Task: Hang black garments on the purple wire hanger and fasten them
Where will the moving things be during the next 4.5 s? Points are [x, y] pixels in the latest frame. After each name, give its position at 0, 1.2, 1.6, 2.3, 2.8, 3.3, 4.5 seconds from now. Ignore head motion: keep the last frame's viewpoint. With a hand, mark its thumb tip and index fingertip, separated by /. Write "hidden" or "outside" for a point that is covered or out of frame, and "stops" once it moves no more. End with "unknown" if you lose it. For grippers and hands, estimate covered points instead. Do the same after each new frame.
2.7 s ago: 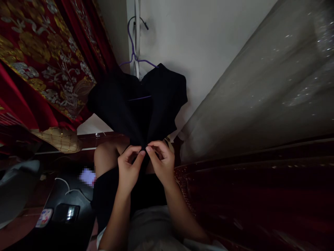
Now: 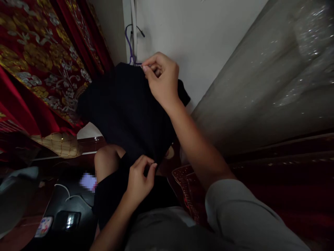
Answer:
black zip-up garment: [133, 115] [137, 125] [144, 139] [141, 138] [129, 142] [131, 140] [138, 122]
left hand: [155, 162]/[155, 167] [88, 104]/[90, 110] [115, 115]/[116, 120] [127, 139]/[123, 140] [101, 140]/[101, 143] [96, 108]/[105, 104] [102, 100]/[104, 90]
right hand: [145, 64]/[144, 69] [139, 123]/[137, 126] [127, 135]/[124, 119] [144, 105]/[141, 105] [140, 105]/[143, 110] [142, 107]/[148, 113] [165, 84]/[167, 87]

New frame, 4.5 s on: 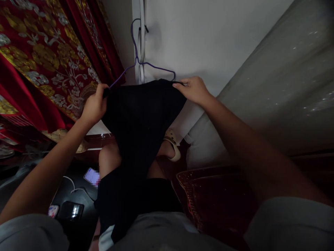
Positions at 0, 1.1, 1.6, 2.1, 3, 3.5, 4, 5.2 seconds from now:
black zip-up garment: [142, 122] [137, 121] [140, 120] [142, 121] [150, 108] [127, 130] [126, 143] [143, 117]
purple wire hanger: [139, 66] [139, 66] [139, 66] [139, 66] [120, 54] [96, 93] [100, 98] [146, 65]
left hand: [107, 99]/[109, 89] [94, 76]/[95, 77] [105, 97]/[106, 98] [110, 103]/[113, 100] [113, 83]/[117, 85] [109, 107]/[111, 97] [103, 101]/[102, 88] [150, 151]/[136, 137]
right hand: [173, 83]/[175, 86] [176, 85]/[179, 94] unknown

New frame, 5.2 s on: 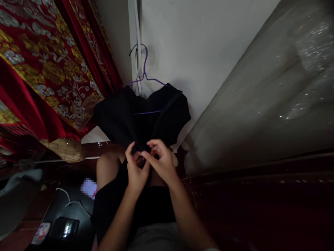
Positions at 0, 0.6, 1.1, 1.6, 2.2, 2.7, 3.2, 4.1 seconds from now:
black zip-up garment: [142, 124] [145, 129] [143, 129] [142, 128] [144, 127] [142, 127] [145, 127] [140, 131]
left hand: [150, 157]/[136, 143] [144, 160]/[147, 161] [144, 161]/[146, 162] [145, 161]/[147, 163] [142, 160]/[142, 162] [145, 161]/[144, 162] [162, 165]/[161, 168] [80, 74]/[94, 81]
right hand: [143, 151]/[148, 143] [147, 159]/[145, 154] [150, 155]/[147, 156] [149, 151]/[145, 152] [145, 158]/[142, 160] [145, 153]/[144, 154] [149, 79]/[148, 83] [145, 126]/[140, 128]

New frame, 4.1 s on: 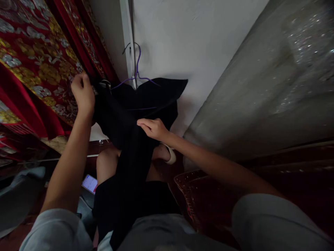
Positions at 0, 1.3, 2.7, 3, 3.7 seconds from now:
black zip-up garment: [136, 129] [141, 136] [143, 127] [147, 126] [134, 135]
purple wire hanger: [137, 78] [137, 78] [137, 78] [137, 78] [100, 81]
left hand: [76, 76]/[90, 82] [114, 142]/[112, 145] [112, 82]/[108, 90] [115, 83]/[111, 97] [114, 78]/[124, 82]
right hand: [140, 125]/[136, 126] [145, 92]/[146, 102] unknown

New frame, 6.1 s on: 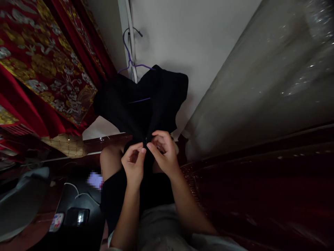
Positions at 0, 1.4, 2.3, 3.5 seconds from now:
black zip-up garment: [142, 112] [136, 110] [137, 108] [145, 137]
left hand: [146, 149]/[144, 145] [159, 148]/[159, 148] [85, 64]/[88, 73] [144, 147]/[141, 150]
right hand: [148, 145]/[152, 136] [135, 55]/[141, 60] [132, 119]/[132, 117] [140, 97]/[140, 100]

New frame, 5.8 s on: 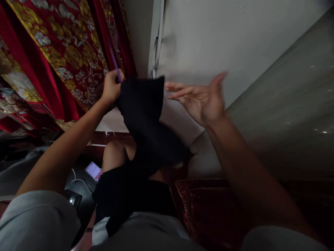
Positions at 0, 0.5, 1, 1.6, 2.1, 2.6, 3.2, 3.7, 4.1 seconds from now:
black zip-up garment: hidden hidden [146, 103] [153, 109] [155, 121] [149, 117] [150, 119] [151, 117] [153, 125]
purple wire hanger: hidden hidden [163, 51] [162, 71] stops

